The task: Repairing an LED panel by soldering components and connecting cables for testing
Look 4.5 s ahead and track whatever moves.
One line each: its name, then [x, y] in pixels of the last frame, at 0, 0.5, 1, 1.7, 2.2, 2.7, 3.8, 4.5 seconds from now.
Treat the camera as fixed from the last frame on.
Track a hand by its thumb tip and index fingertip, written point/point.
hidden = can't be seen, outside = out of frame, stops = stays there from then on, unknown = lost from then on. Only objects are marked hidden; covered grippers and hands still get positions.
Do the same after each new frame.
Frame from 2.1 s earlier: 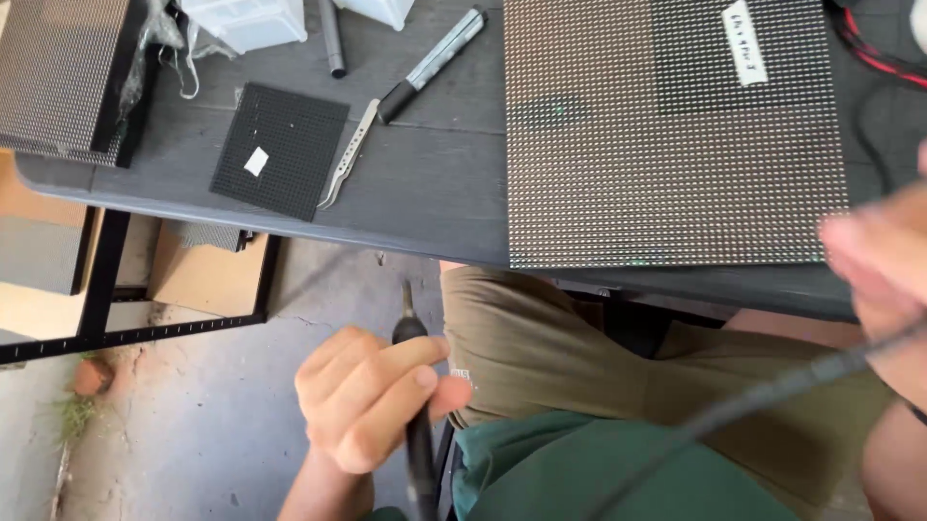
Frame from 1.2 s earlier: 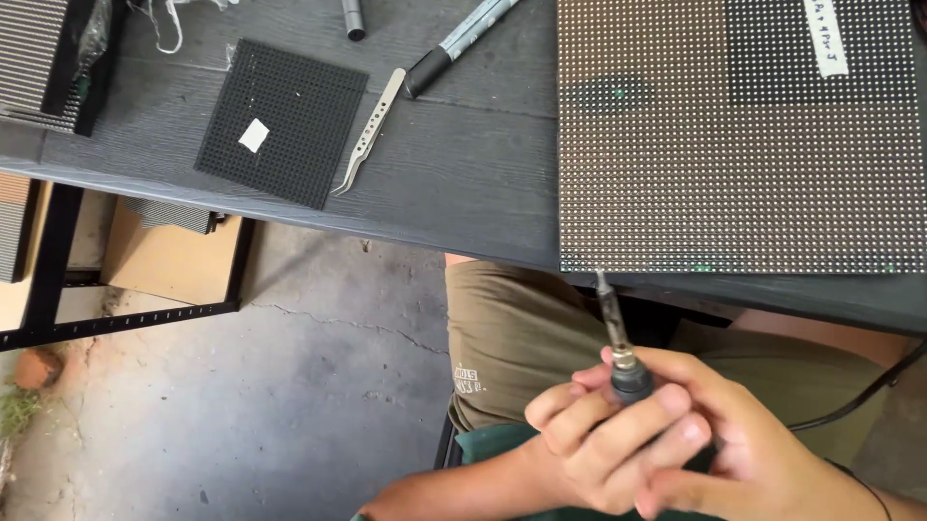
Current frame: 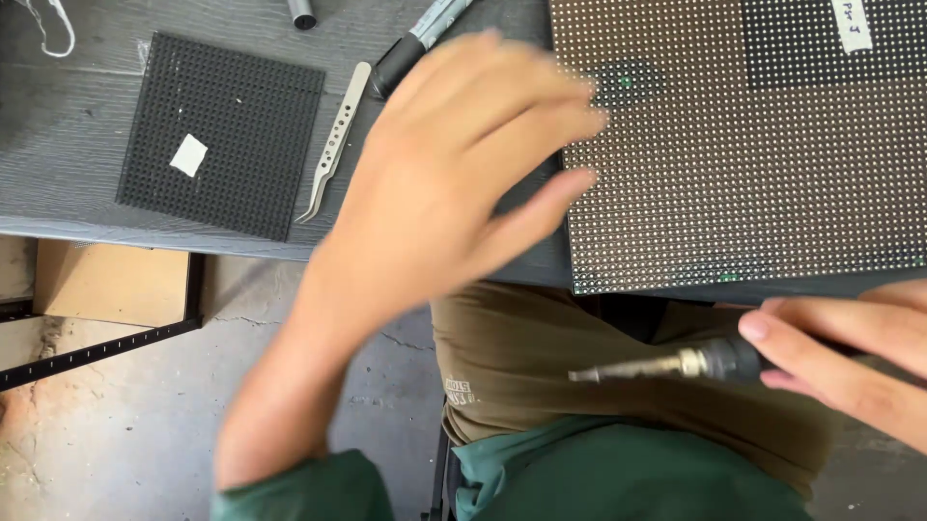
black corded soldering iron: [731, 360] [687, 320] [689, 314] [688, 314] [690, 318] [692, 320] [695, 321] [691, 344]
large LED panel with tape label: [750, 130] [726, 135] [728, 142] [718, 154] stops
left hand: [591, 176]/[593, 137] [722, 178]/[758, 67] [724, 183]/[761, 72] [725, 192]/[756, 79] stops
right hand: [791, 363]/[752, 324] [720, 328]/[710, 285] [727, 326]/[718, 284] [729, 326]/[717, 283] [741, 333]/[717, 291] [725, 335]/[721, 283] [721, 348]/[723, 276] [713, 367]/[719, 292]

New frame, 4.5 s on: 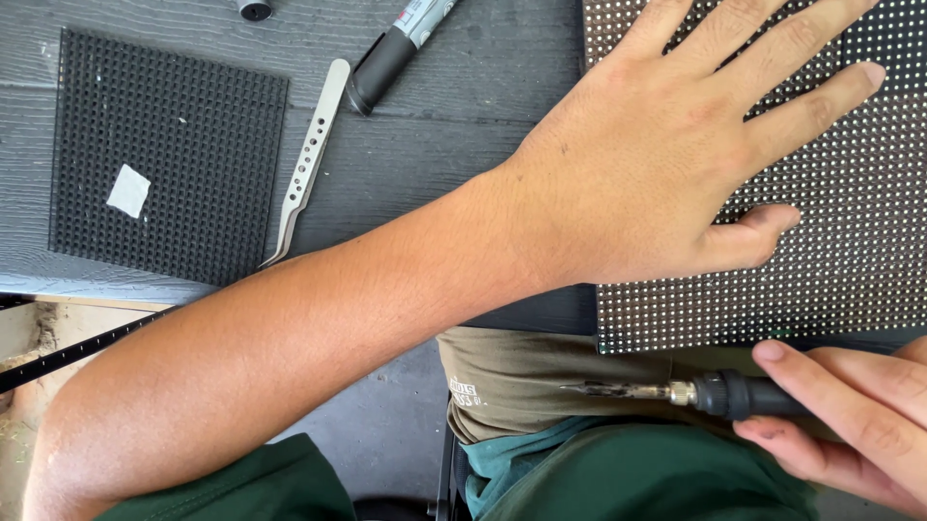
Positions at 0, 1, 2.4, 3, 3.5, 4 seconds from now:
black corded soldering iron: [730, 395] outside [610, 458] [599, 413] [603, 416] [609, 421]
large LED panel with tape label: [779, 162] outside outside outside outside outside
right hand: [755, 422]/[770, 339] outside [750, 374]/[780, 329] [737, 346]/[751, 301] [732, 351]/[745, 298] [733, 357]/[743, 299]

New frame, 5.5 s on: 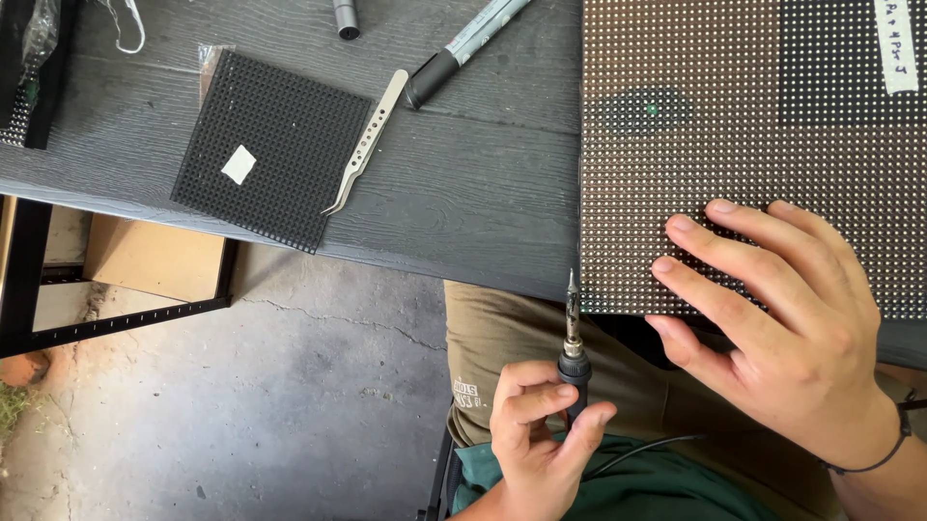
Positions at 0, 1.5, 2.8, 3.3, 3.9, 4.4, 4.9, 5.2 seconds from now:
left hand: [606, 408]/[567, 395] [572, 396]/[549, 379] [580, 399]/[555, 384] [590, 403]/[560, 391] [601, 407]/[564, 393] [609, 413]/[573, 404] [570, 393]/[543, 378] [576, 390]/[553, 372]

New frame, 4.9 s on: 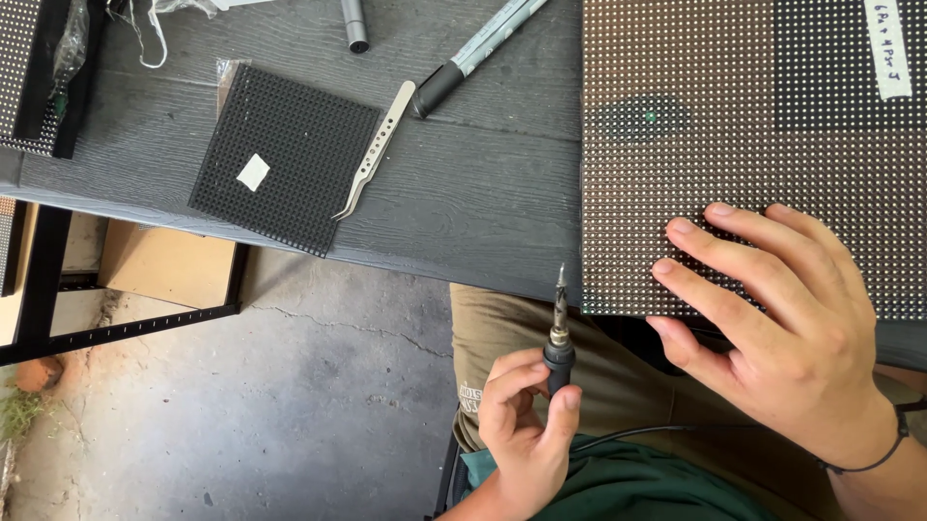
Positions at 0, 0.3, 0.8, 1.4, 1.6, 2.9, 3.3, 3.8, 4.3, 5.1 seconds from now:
black corded soldering iron: [559, 366] [566, 364] [567, 361] [568, 362] [567, 365] [570, 377] [571, 379] [572, 380] [554, 393] [540, 357]
left hand: [569, 390]/[542, 376] [575, 387]/[552, 370] [575, 386]/[550, 369] [579, 388]/[555, 374] [582, 387]/[556, 374] [593, 399]/[560, 390] [595, 399]/[563, 395] [599, 402]/[565, 397] [577, 411]/[532, 399] [549, 384]/[538, 352]

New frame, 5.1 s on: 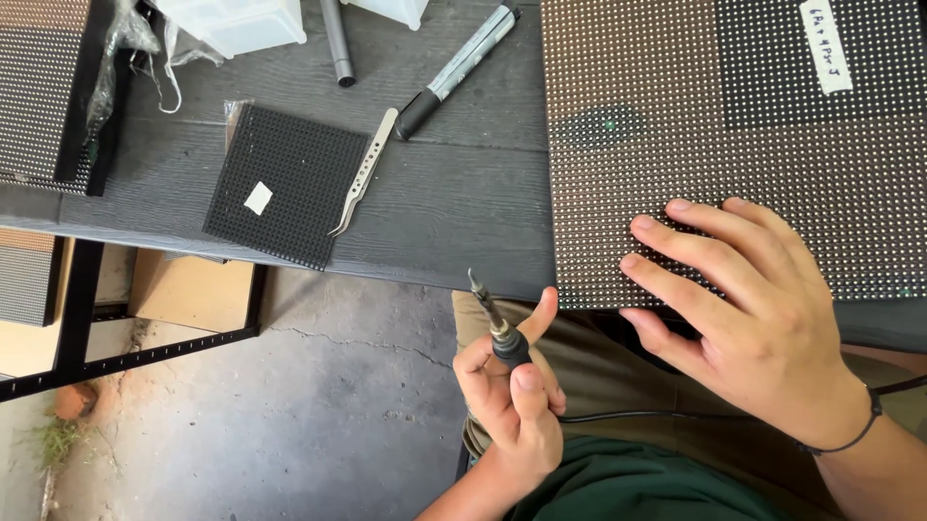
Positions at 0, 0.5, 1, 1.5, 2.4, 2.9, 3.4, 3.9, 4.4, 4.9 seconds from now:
black corded soldering iron: [511, 349] [513, 389] [676, 437] outside [720, 396] [621, 385] [485, 419] [646, 365] [620, 325] [617, 360]
left hand: [519, 373]/[511, 345] [525, 409]/[509, 383] [698, 469]/[652, 453] outside [682, 478]/[674, 432] [611, 449]/[610, 415] [489, 452]/[490, 438] [636, 384]/[601, 355] [603, 326]/[585, 314] [601, 350]/[585, 343]
right hand: [625, 299]/[629, 263] [636, 311]/[642, 265] [825, 510]/[788, 434] outside/[824, 467] [836, 421]/[884, 338] outside outside [823, 352]/[864, 235] [803, 302]/[844, 229] [720, 282]/[725, 272]

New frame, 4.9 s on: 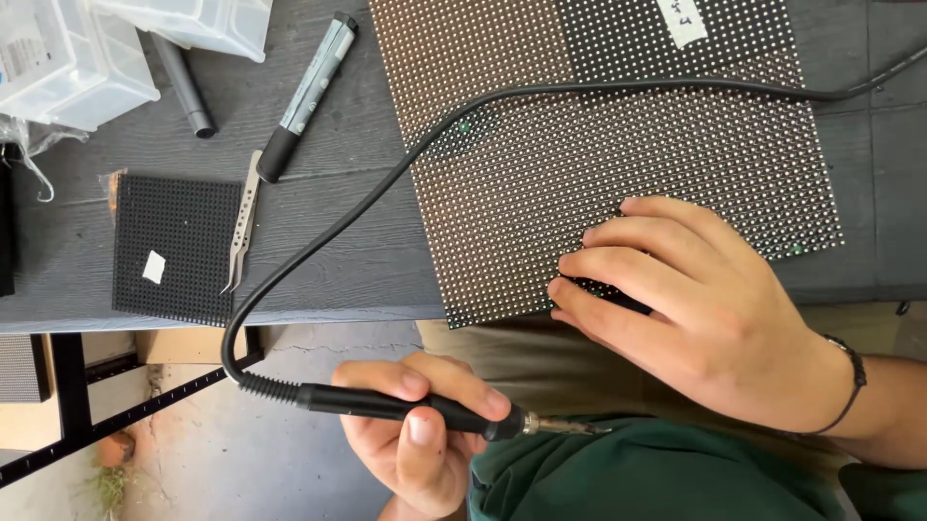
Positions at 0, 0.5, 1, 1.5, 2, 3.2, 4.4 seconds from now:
black corded soldering iron: [442, 412] [457, 374] [472, 351] [465, 346] [472, 347] [472, 343] [471, 339]
large LED panel with tape label: [597, 130] [602, 134] [608, 140] [610, 146] stops
left hand: [415, 410]/[413, 397] [465, 387]/[426, 357] [473, 366]/[430, 361] [458, 356]/[422, 355] [474, 358]/[431, 355] [472, 349]/[434, 348] [464, 348]/[433, 338]
right hand: [557, 299]/[559, 288] [730, 305]/[735, 267] [699, 269]/[714, 215] [700, 273]/[715, 219] [704, 274]/[716, 219] [709, 270]/[719, 223] [710, 268]/[719, 222]

